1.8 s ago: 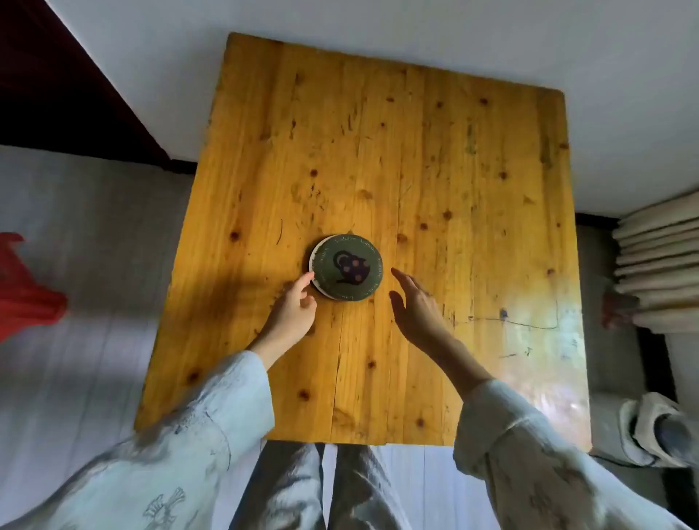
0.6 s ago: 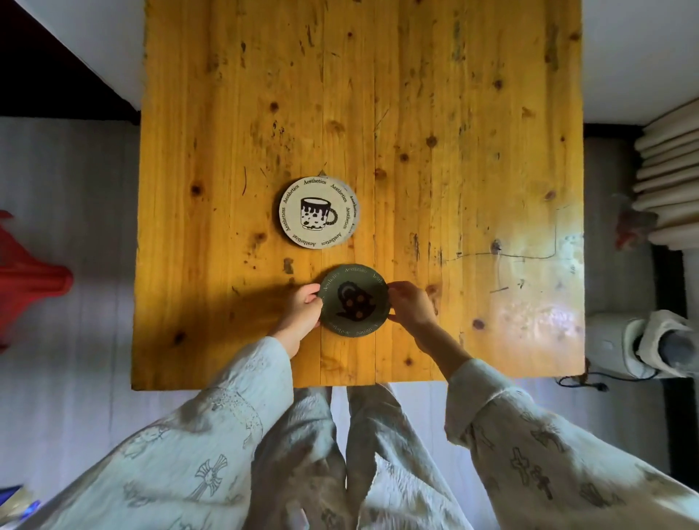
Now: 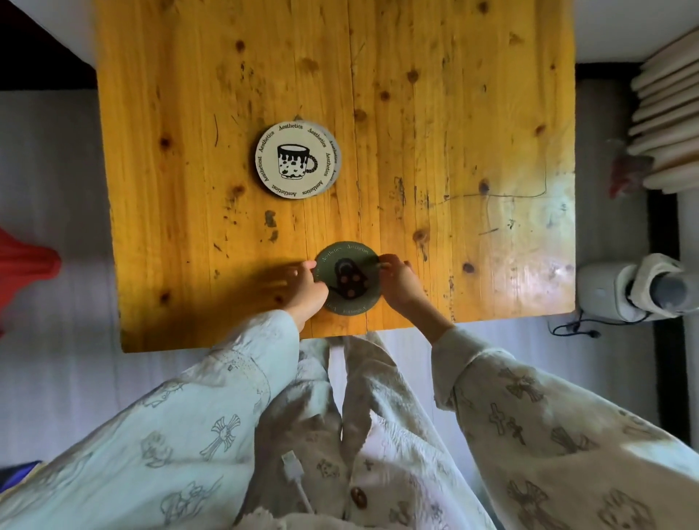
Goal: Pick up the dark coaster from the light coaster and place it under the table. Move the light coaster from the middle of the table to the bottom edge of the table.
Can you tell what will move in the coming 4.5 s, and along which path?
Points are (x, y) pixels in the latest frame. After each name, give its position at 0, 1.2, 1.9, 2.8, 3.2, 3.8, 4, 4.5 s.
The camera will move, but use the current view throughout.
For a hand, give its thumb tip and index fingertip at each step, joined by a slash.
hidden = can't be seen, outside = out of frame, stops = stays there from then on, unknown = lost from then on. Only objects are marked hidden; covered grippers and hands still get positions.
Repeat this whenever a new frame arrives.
green coaster with polka-dot teapot: (348, 278) (362, 297) stops
cream coaster with mug picture: (295, 160) (295, 160) (301, 168) (415, 239) (676, 312) outside outside outside
left hand: (318, 286)/(317, 261) (292, 276)/(299, 260) (260, 170)/(253, 144) (390, 220)/(396, 197) outside outside outside outside
right hand: (387, 271)/(380, 259) (391, 259)/(389, 250) (331, 155)/(330, 151) (477, 233)/(464, 218) outside outside outside outside

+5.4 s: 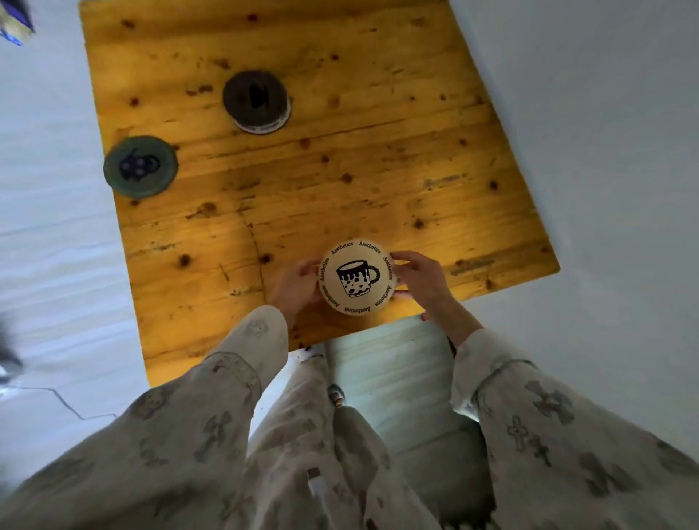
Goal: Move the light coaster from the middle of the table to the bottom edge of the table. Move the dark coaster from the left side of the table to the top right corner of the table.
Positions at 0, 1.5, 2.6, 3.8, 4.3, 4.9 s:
cream coaster with mug picture: (357, 278) (355, 299) stops
dark brown coaster with cup picture: (255, 98) (255, 98) (255, 98) (377, 128) (456, 152) (464, 143)
left hand: (319, 274)/(327, 265) (324, 300)/(331, 286) (255, 111)/(223, 83) (352, 105)/(359, 90) (433, 145)/(431, 134) (451, 165)/(447, 128)
right hand: (393, 268)/(385, 257) (388, 282)/(381, 277) (313, 155)/(318, 106) (404, 137)/(400, 133) (486, 149)/(483, 144) (468, 172)/(477, 150)

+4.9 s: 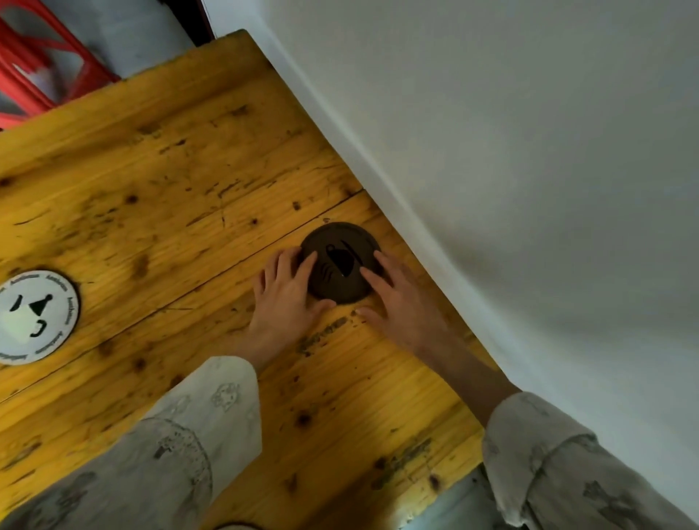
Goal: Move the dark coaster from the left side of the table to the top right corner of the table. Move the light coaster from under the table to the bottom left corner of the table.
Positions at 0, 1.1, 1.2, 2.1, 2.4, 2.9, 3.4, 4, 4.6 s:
dark brown coaster with cup picture: (341, 262) (344, 224) (343, 224) (338, 215) stops
left hand: (333, 298)/(311, 247) (331, 258)/(322, 218) (331, 257)/(320, 217) (328, 248)/(316, 206) (322, 253)/(305, 212) (75, 486)/(80, 434) outside outside outside
right hand: (358, 305)/(363, 264) (361, 255)/(362, 226) (360, 253)/(361, 224) (356, 244)/(356, 215) (358, 263)/(365, 220) (208, 424)/(218, 371) outside outside outside

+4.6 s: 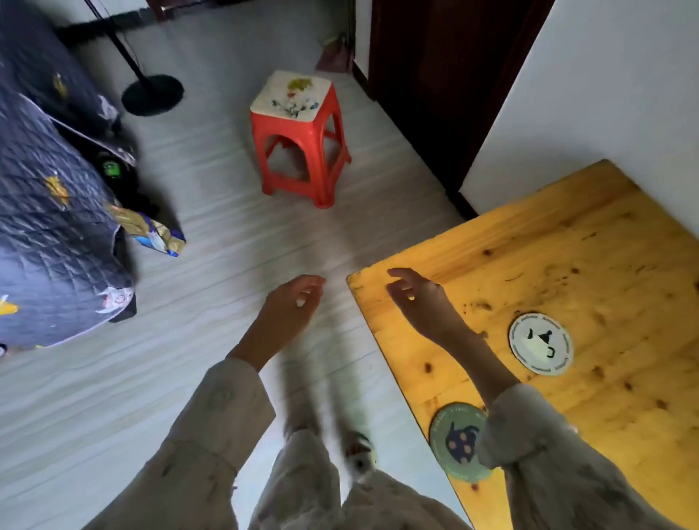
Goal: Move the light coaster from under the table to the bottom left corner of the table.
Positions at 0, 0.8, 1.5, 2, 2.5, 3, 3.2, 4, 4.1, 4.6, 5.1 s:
light grey coaster with kettle picture: (541, 343) (541, 343) (541, 343) (541, 343) (539, 342) (528, 316) (535, 276) (522, 227) stops
left hand: (320, 289)/(326, 282) (372, 115)/(382, 119) (521, 143)/(525, 154) (548, 214)/(558, 227) (510, 260)/(556, 273) (520, 261)/(555, 274) (543, 250)/(554, 260) (553, 217)/(561, 229) (552, 216)/(557, 229) (541, 206)/(546, 223) (539, 207)/(549, 222)
right hand: (389, 285)/(389, 270) (418, 150)/(428, 152) (533, 189)/(538, 201) (546, 254)/(548, 270) (536, 328)/(565, 368) (550, 331)/(557, 339) (546, 284)/(548, 286) (513, 235)/(510, 245) (513, 236)/(507, 245) (516, 233)/(511, 246) (513, 229)/(508, 243)

